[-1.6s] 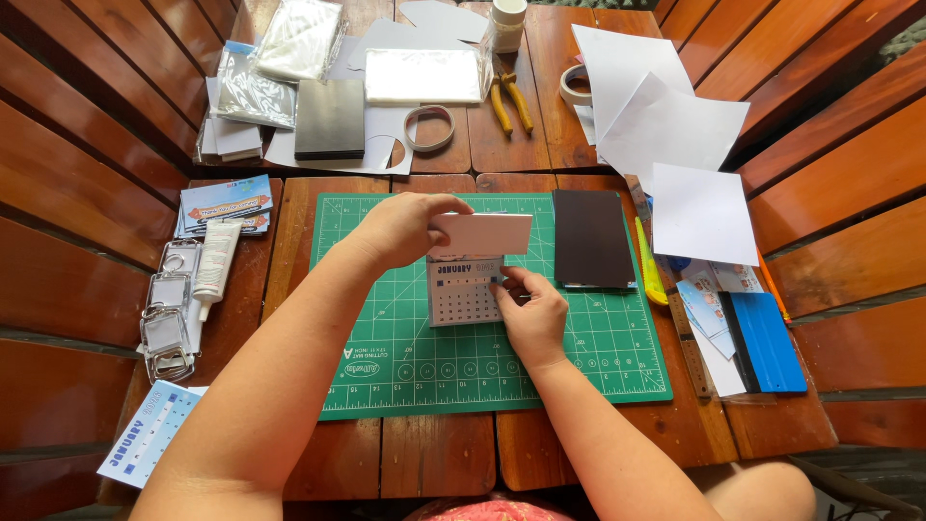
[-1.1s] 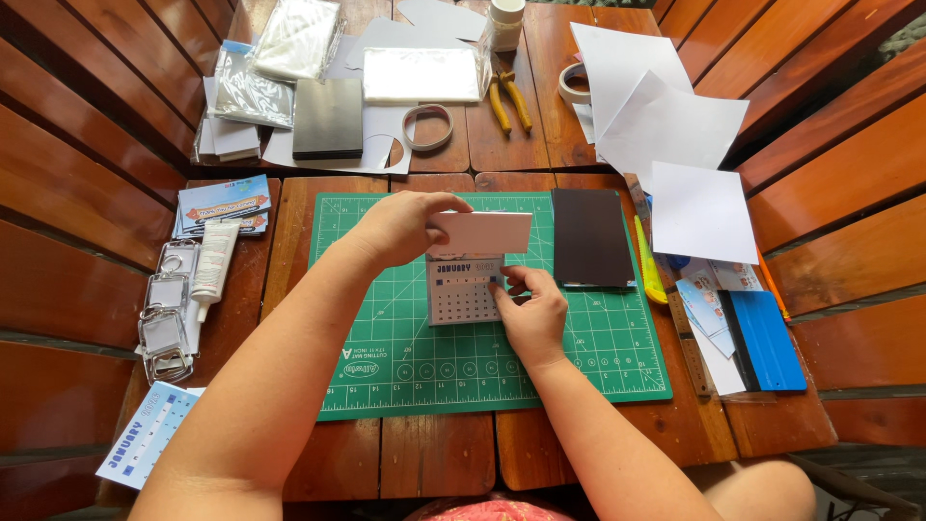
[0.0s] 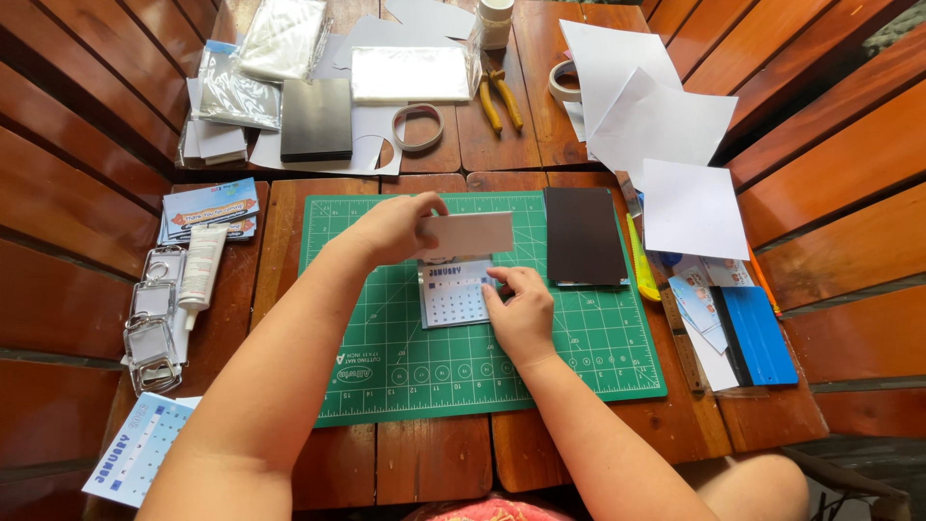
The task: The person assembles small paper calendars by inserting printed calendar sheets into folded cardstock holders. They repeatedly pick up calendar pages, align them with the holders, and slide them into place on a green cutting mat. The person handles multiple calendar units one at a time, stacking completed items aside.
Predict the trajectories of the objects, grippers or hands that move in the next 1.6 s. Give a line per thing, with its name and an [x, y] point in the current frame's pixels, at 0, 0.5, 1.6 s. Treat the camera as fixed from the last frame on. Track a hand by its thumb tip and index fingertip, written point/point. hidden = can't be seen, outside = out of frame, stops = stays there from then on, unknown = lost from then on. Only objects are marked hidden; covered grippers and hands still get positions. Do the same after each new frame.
white cardstock strip: [464, 234] [444, 237] [444, 237]
left hand: [434, 248]/[442, 215] [439, 317]/[432, 261] [430, 325]/[422, 268]
right hand: [485, 286]/[489, 270] [481, 303]/[489, 273] [480, 323]/[489, 276]

